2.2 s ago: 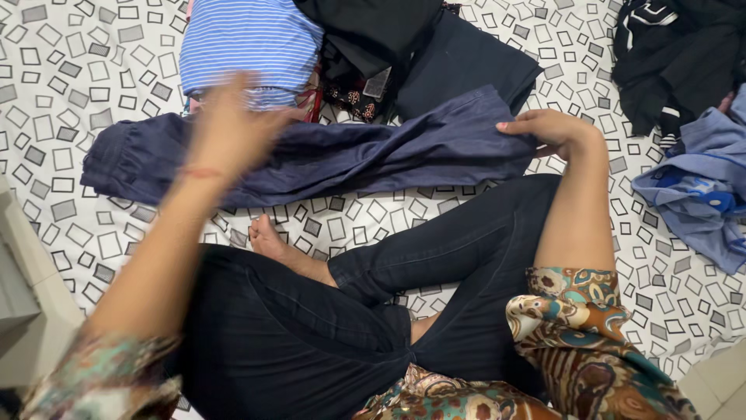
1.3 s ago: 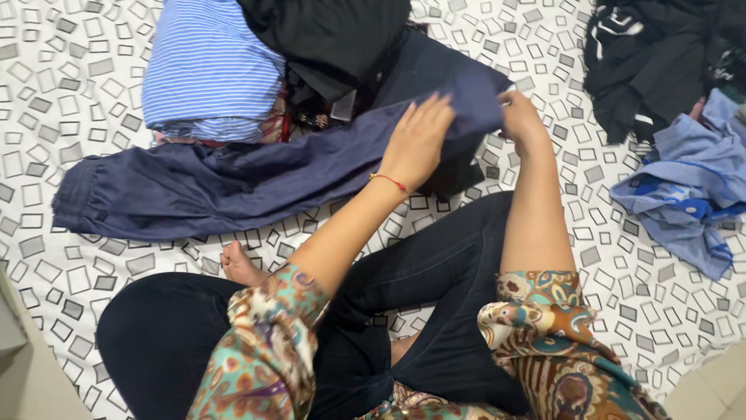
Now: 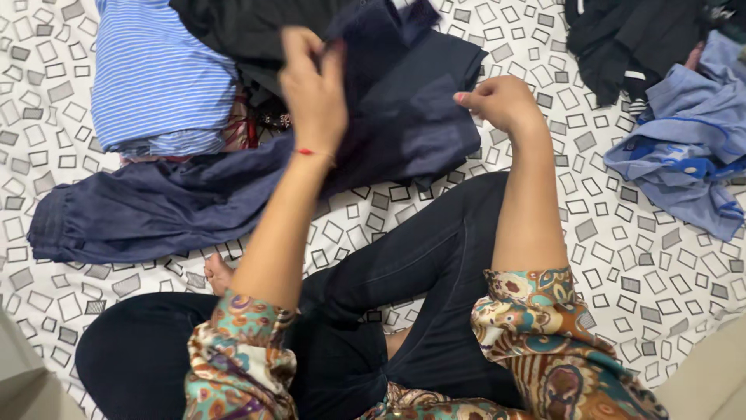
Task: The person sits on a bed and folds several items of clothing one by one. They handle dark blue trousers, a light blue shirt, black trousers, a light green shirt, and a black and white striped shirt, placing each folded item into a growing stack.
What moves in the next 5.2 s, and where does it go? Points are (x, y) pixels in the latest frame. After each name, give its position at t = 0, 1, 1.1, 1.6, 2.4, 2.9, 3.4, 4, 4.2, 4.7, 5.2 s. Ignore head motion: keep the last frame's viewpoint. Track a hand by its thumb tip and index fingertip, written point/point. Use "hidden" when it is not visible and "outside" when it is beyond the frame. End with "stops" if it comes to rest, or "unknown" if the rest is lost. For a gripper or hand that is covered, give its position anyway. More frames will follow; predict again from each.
dark blue trousers: (245, 192) (248, 192) (251, 189) (249, 191) (267, 182) (271, 196) (268, 199) (268, 196) (262, 196) (269, 190) (268, 191)
left hand: (334, 38)/(315, 49) (367, 56)/(346, 68) (362, 53)/(343, 63) (311, 37)/(298, 35) (409, 118)/(398, 113) (272, 184)/(263, 160) (231, 238)/(236, 216) (208, 202)/(195, 183) (207, 202)/(196, 180) (208, 207)/(205, 186) (190, 194)/(182, 179)
right hand: (460, 98)/(475, 111) (460, 87)/(468, 106) (455, 68)/(464, 99) (456, 43)/(455, 63) (450, 45)/(459, 52) (456, 118)/(475, 108) (492, 158)/(484, 156) (471, 112)/(475, 107) (451, 102)/(462, 92) (437, 110)/(447, 92) (431, 107)/(439, 94)

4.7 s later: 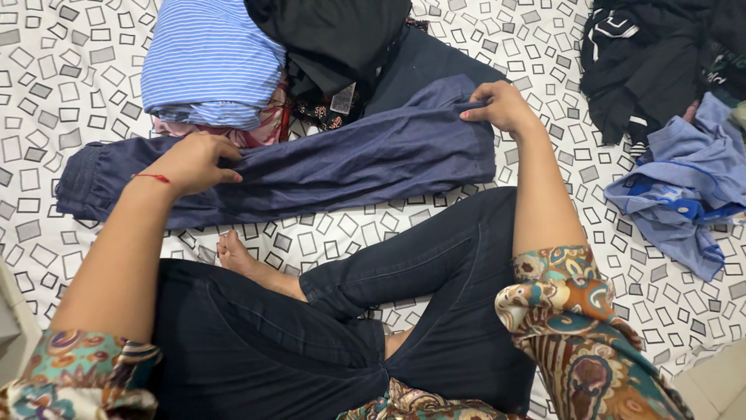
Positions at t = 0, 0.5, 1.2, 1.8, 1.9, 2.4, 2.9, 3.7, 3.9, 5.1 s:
dark blue trousers: (297, 173) (298, 172) (340, 126) (369, 144) (349, 149) (326, 152) (420, 107) (358, 137) (329, 145) (271, 189)
left hand: (238, 180)/(238, 160) (226, 163)/(219, 149) (229, 153)/(206, 127) (268, 126)/(247, 102) (279, 124)/(256, 101) (425, 191)/(415, 129) (388, 186)/(374, 134) (337, 125)/(304, 102) (390, 172)/(376, 129) (253, 159)/(213, 146)
right hand: (465, 118)/(477, 103) (461, 114)/(470, 103) (563, 65)/(591, 62) (573, 55)/(591, 34) (550, 53)/(562, 33) (517, 100)/(519, 107) (664, 6)/outside (427, 102)/(451, 91) (433, 109)/(461, 107) (283, 164)/(292, 137)

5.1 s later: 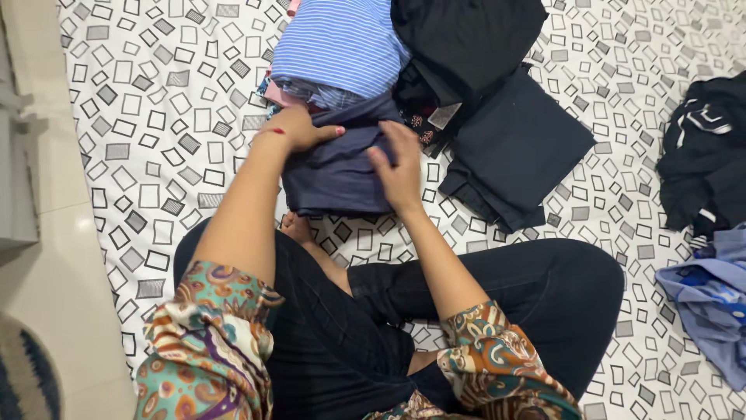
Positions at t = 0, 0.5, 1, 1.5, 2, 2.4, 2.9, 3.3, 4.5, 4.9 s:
dark blue trousers: (340, 167) (384, 163) (637, 93) (535, 95) (527, 103) stops
light blue polo shirt: (711, 297) (711, 297) (711, 297) (711, 297) outside outside (496, 127) (423, 197) (476, 180) (486, 167)
left hand: (342, 134)/(304, 110) (365, 156)/(354, 138) (606, 67)/(551, 67) (555, 133)/(555, 95) (545, 164)/(555, 136) (563, 179)/(587, 116) (424, 130)/(419, 110) (368, 184)/(376, 158) (403, 184)/(393, 173) (411, 164)/(413, 136)
right hand: (373, 148)/(389, 126) (435, 168)/(446, 125) (700, 49)/(729, 11) (528, 107)/(563, 86) (709, 266)/outside outside (496, 117)/(487, 134) (459, 206)/(451, 193) (538, 173)/(530, 159) (576, 145)/(577, 128)

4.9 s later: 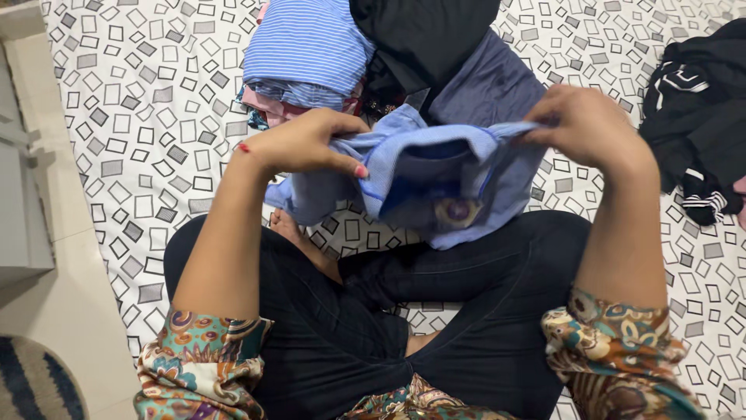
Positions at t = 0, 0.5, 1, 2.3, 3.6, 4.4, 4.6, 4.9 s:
light blue polo shirt: (420, 175) outside (417, 107) (438, 150) (440, 110) (456, 148) (465, 151) (462, 147)
left hand: (366, 174)/(369, 146) (382, 48)/(389, 35) (270, 66)/(291, 51) (344, 224)/(348, 205) (327, 101)/(322, 86) (348, 189)/(343, 123) (347, 199)/(349, 127) (480, 171)/(493, 120)
right hand: (532, 137)/(532, 120) (611, 83)/(618, 65) (310, 237)/(318, 235) (617, 138)/(614, 136) (567, 87)/(573, 73) (568, 110)/(572, 134) (559, 123)/(567, 148) (557, 122)/(555, 146)

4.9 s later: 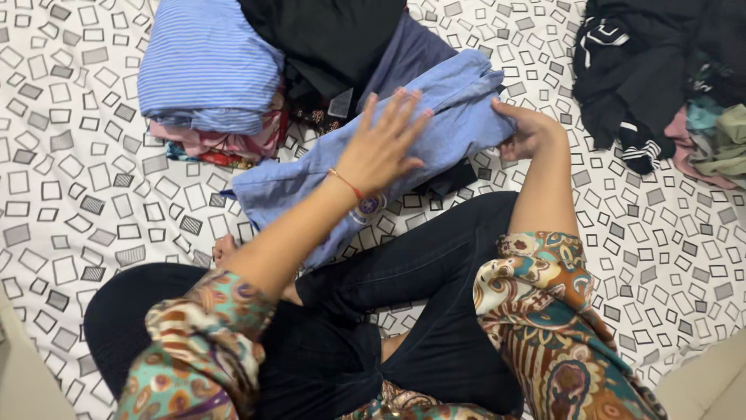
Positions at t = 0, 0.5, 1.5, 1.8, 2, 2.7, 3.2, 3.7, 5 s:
light blue polo shirt: (379, 152) (379, 152) (343, 164) (304, 184) (304, 192) (287, 201) (361, 132) (435, 62) (427, 65)
left hand: (418, 166)/(419, 113) (434, 170)/(427, 125) (322, 128)/(301, 120) (299, 148)/(338, 149) (242, 155)/(280, 169) (291, 154)/(261, 155) (338, 148)/(326, 96) (381, 73)/(391, 43) (429, 90)/(425, 53)
right hand: (494, 100)/(498, 123) (488, 80)/(492, 81) (375, 141)/(398, 129) (343, 159)/(355, 142) (280, 207)/(285, 191) (302, 223)/(321, 200) (389, 158)/(393, 135) (422, 129)/(418, 106) (431, 63)/(463, 31)

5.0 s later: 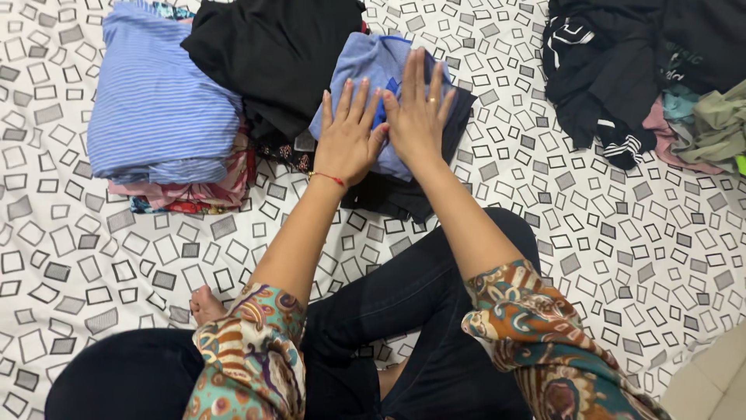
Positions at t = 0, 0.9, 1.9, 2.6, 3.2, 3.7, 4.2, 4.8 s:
light blue polo shirt: (382, 99) (364, 112) stops
black trousers: (612, 87) (603, 81) (326, 226) (288, 260) (220, 297) (190, 312) (221, 273) (254, 273)
left hand: (387, 129)/(376, 92) (471, 177)/(463, 177) (235, 180)/(256, 184) (260, 285)/(239, 211) (172, 194)/(173, 183) (126, 192)/(148, 179) (118, 212)/(178, 203) (162, 193)/(189, 183)
right hand: (385, 99)/(412, 63) (568, 102)/(624, 90) (464, 233)/(480, 200) (423, 196)/(412, 195) (282, 222)/(296, 186) (265, 316)/(258, 253) (359, 139)/(330, 163) (337, 146)/(291, 169)

